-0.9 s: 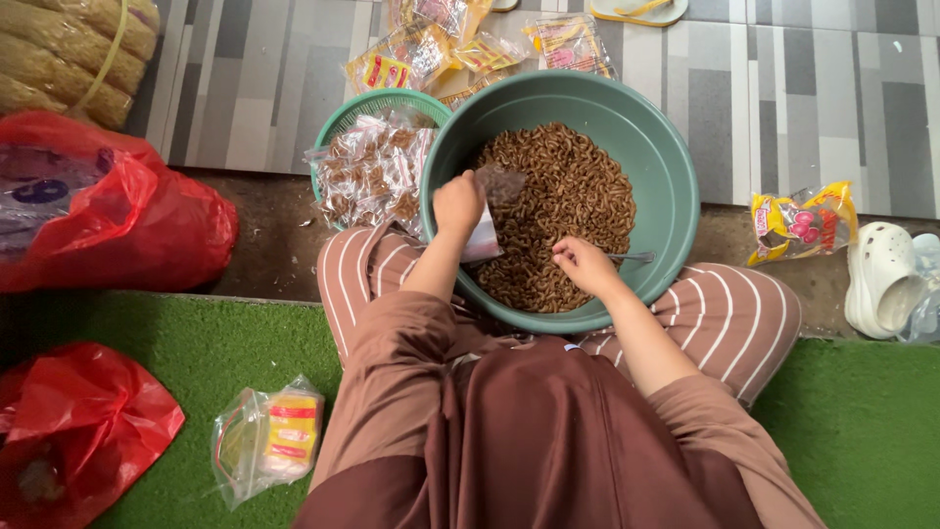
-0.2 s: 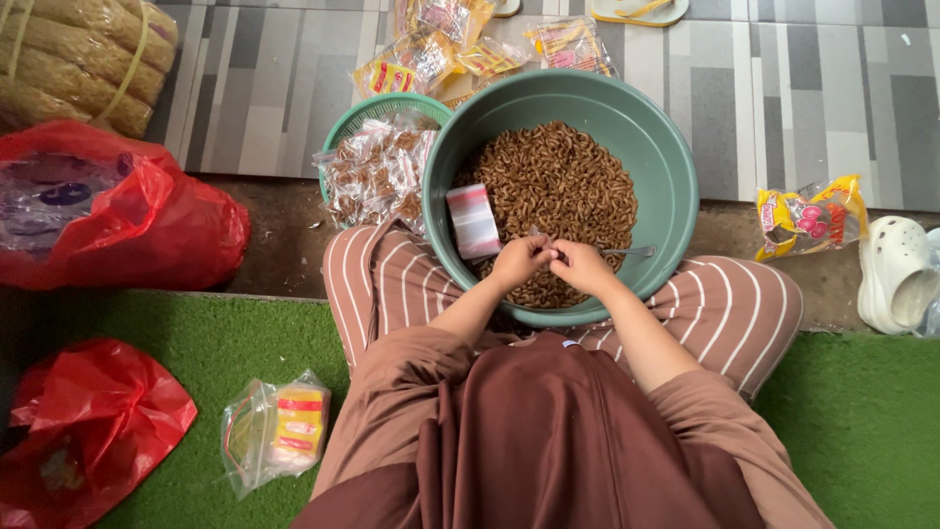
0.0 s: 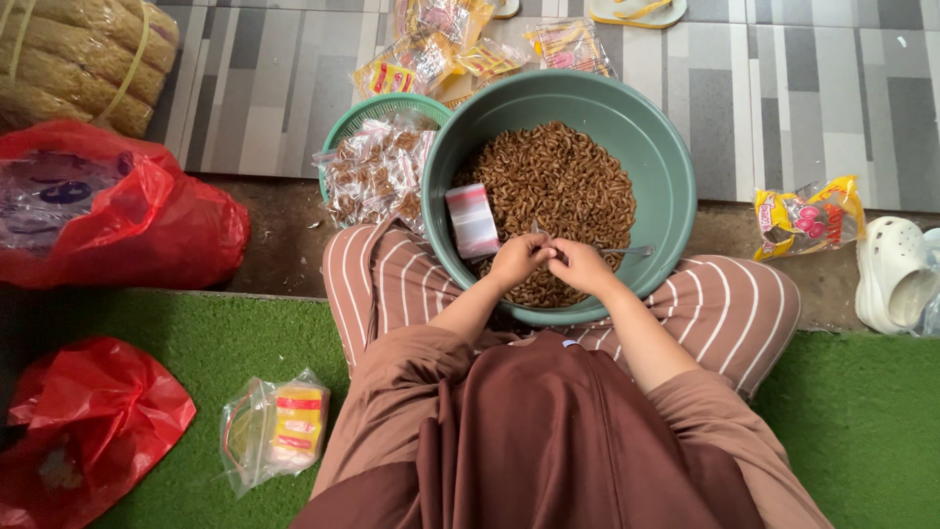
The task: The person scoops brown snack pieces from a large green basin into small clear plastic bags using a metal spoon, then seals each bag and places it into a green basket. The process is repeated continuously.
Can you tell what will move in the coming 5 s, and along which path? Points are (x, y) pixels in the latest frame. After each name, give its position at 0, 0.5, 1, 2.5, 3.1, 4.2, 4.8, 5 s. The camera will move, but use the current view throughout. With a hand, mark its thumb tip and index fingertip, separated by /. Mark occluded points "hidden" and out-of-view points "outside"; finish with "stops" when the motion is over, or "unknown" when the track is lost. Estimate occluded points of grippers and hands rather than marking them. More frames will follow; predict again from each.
small clear plastic bag: (540, 238) (536, 234) (545, 232) (522, 235) (522, 234) (547, 238) stops
metal spoon: (620, 250) (620, 250) (620, 250) (606, 242) (570, 274) (590, 233) (588, 229) (584, 227)
left hand: (553, 253)/(547, 251) (551, 248)/(547, 247) (550, 244)/(546, 249) (535, 241)/(523, 230) (536, 241)/(524, 230) (552, 252)/(550, 214) stops
right hand: (548, 263)/(546, 256) (552, 250)/(546, 254) (564, 247)/(557, 242) (622, 248)/(621, 242) (584, 278)/(563, 278) (618, 236)/(599, 230) (614, 234)/(601, 224) (613, 234)/(599, 222)

